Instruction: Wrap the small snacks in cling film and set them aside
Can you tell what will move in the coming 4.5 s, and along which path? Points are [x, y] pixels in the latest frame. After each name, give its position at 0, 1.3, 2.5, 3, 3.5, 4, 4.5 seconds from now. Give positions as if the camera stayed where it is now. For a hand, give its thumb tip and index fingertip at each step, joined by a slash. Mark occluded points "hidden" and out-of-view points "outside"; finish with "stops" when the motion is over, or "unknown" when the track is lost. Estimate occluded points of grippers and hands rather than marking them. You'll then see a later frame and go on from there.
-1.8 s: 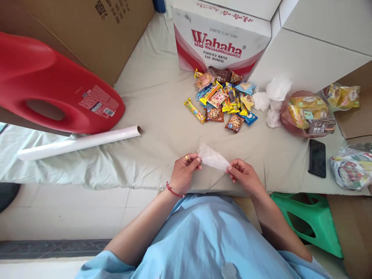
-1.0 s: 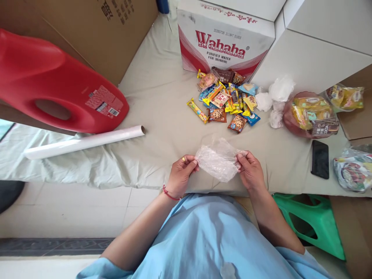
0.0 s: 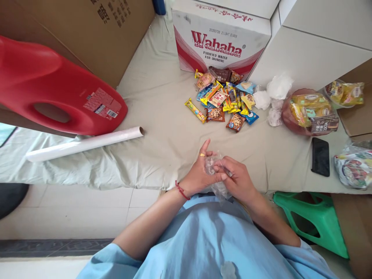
clear cling film sheet: [216, 172] [226, 162] [210, 165] [204, 160] [207, 168] [208, 159] [210, 159]
left hand: [223, 175]/[212, 143] [192, 160]/[185, 161] [206, 152]/[205, 159] [171, 157]/[173, 162] [191, 171]/[186, 147] [177, 137]/[175, 140] [192, 157]/[192, 144]
right hand: [217, 167]/[214, 169] [255, 148]/[253, 149] [215, 158]/[209, 157] [244, 163]/[241, 163] [231, 173]/[231, 150] [240, 141]/[241, 145] [236, 170]/[229, 156]

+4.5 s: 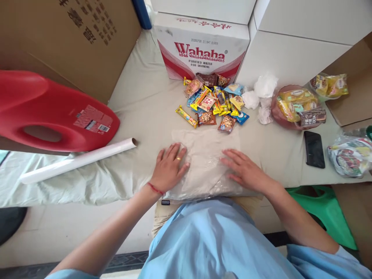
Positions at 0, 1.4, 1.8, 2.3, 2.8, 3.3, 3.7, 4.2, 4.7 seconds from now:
brown cookie packet: [227, 124] [216, 115] [209, 117] [255, 130] [258, 132] [261, 146] [256, 147] [257, 143] [250, 138]
brown cookie packet: [206, 118] [207, 117] [207, 120] [255, 135] [256, 148] [254, 150] [253, 150] [253, 146] [247, 142]
left hand: [187, 162]/[186, 150] [182, 167]/[181, 151] stops
right hand: [231, 171]/[223, 158] [210, 118]/[203, 111] [209, 129]/[206, 114] [256, 140]/[256, 129] [257, 138]/[254, 127] [258, 156]/[258, 139] [254, 154]/[254, 138] [255, 151]/[256, 136] [247, 148]/[245, 132]

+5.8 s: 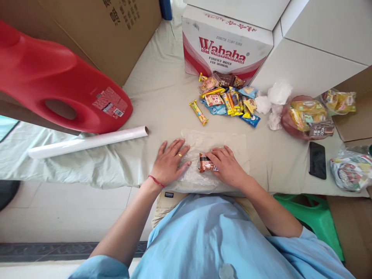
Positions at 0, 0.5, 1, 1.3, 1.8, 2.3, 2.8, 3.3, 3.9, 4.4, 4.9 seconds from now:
left hand: [189, 162]/[190, 147] [183, 167]/[193, 156] [177, 161]/[177, 144] [184, 178]/[199, 165] [179, 155]/[180, 148] [198, 161]/[198, 148] [196, 157]/[196, 159] [205, 172]/[214, 164] [212, 168]/[218, 163] [212, 167]/[216, 163] [189, 162]/[193, 162]
right hand: [212, 168]/[204, 155] [214, 173]/[209, 155] [224, 192]/[219, 175] [232, 182]/[224, 182] [230, 159]/[219, 157] [225, 156]/[217, 157] [219, 159]/[213, 161] [219, 157]/[214, 159] [218, 145]/[222, 150] [217, 146]/[213, 145] [205, 171]/[195, 165]

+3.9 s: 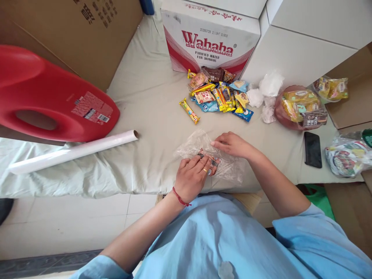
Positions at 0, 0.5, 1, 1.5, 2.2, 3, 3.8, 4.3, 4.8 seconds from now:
clear cling film sheet: [211, 159] [210, 159] [208, 159] [207, 158] [213, 152] [210, 145] [221, 140] [213, 156] [325, 91]
brown cookie packet: [210, 161] [210, 160] [203, 156] [203, 157] [209, 148] [210, 144] [221, 140] [213, 156] [325, 91]
brown cookie packet: [210, 164] [210, 163] [203, 157] [203, 158] [209, 150] [210, 146] [221, 142] [213, 158] [324, 92]
left hand: [207, 167]/[213, 162] [208, 166]/[211, 162] [183, 163]/[188, 163] [196, 154]/[193, 147] [210, 169]/[211, 159] [214, 165]/[219, 155] [193, 163]/[198, 161] [217, 163]/[213, 153] [166, 162]/[166, 159]
right hand: [212, 143]/[217, 148] [210, 145]/[206, 144] [201, 171]/[190, 166] [199, 171]/[195, 158] [214, 179]/[208, 179] [215, 140]/[215, 142] [221, 140]/[219, 136] [219, 159]/[216, 151] [324, 89]/[318, 92]

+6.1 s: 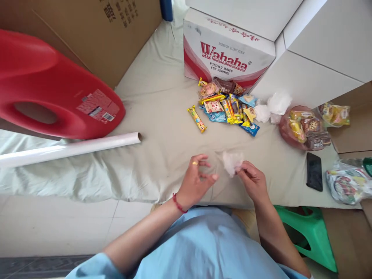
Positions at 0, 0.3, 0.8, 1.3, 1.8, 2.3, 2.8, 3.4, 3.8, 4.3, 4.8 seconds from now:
clear cling film sheet: [232, 162] [227, 168] [223, 165] [218, 171] [214, 171] [211, 177] [214, 168] [214, 174] [207, 178] [211, 169] [209, 178]
left hand: [217, 175]/[210, 157] [208, 171]/[212, 166] [203, 171]/[206, 167] [212, 168]/[208, 173] [204, 167]/[197, 167] [206, 173]/[202, 168] [201, 164]/[193, 161] [197, 161]/[195, 168] [193, 162]/[196, 171] [175, 151]/[185, 151] [185, 180]/[176, 163]
right hand: [237, 171]/[235, 171] [239, 161]/[238, 160] [236, 162]/[234, 161] [231, 167]/[230, 168] [239, 162]/[234, 162] [225, 161]/[220, 161] [247, 166]/[243, 164] [257, 166]/[252, 167] [224, 171]/[222, 171] [247, 173]/[245, 173] [231, 165]/[228, 160]

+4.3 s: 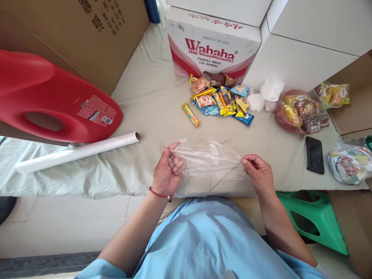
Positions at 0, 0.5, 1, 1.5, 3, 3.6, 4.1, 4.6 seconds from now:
clear cling film sheet: [206, 160] [206, 168] [211, 171] [210, 160] [215, 163] stops
dark brown chocolate snack packets: [214, 78] [214, 78] [214, 78] [214, 78] [214, 78] [212, 77] [229, 75] [212, 153]
left hand: [169, 145]/[179, 144] [183, 172]/[173, 157] [208, 156]/[200, 159] [183, 140]/[183, 147] [196, 159]/[192, 141] stops
right hand: [242, 161]/[241, 162] [226, 155]/[224, 151] [224, 155]/[220, 154] [245, 140]/[244, 140] [238, 149]/[236, 139] [215, 78]/[221, 74] [227, 87]/[229, 87] [216, 157]/[214, 147]

